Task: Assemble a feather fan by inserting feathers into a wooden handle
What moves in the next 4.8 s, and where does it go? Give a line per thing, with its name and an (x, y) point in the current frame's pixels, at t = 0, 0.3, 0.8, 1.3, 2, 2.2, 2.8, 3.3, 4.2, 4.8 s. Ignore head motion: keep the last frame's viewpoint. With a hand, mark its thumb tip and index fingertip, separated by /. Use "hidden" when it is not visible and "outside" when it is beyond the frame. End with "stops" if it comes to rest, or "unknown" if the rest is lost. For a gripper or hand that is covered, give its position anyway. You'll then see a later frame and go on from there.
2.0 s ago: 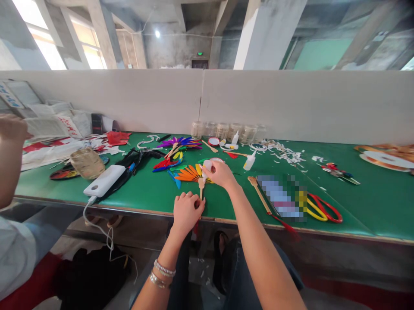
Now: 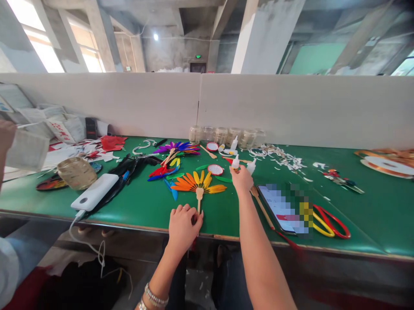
green feather: (223, 179) (223, 179) (226, 177) (195, 165) hidden hidden hidden hidden hidden hidden
left hand: (200, 213)/(195, 223) (200, 213)/(195, 222) (200, 213)/(195, 223) (193, 194)/(186, 187) (171, 172)/(170, 169) (189, 169)/(190, 169) (171, 181)/(176, 176) (175, 166)/(179, 164) stops
right hand: (231, 167)/(234, 168) (233, 170)/(235, 172) (228, 183)/(229, 180) (192, 169)/(196, 163) (224, 168)/(224, 167) (221, 169)/(221, 169) (217, 163)/(220, 164) (214, 171)/(217, 169) (214, 171)/(212, 170) (214, 170)/(213, 172)

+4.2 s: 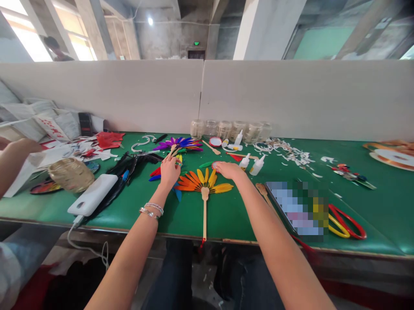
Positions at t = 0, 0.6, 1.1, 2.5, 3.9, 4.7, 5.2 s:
right hand: (219, 168)/(216, 168) (219, 168)/(217, 170) (220, 161)/(222, 167) (201, 186)/(210, 189) (220, 167)/(220, 166) (223, 168)/(218, 169) (221, 168)/(217, 168)

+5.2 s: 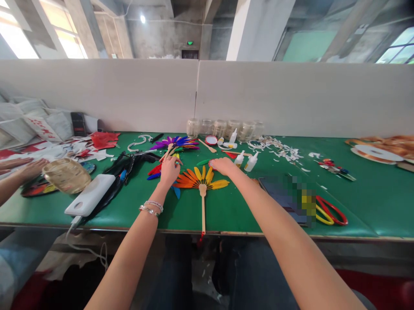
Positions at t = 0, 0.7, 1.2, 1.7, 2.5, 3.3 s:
right hand: (218, 165)/(214, 166) (220, 166)/(214, 166) (218, 158)/(219, 161) (205, 182)/(210, 190) (205, 182)/(207, 189) (206, 179)/(209, 185)

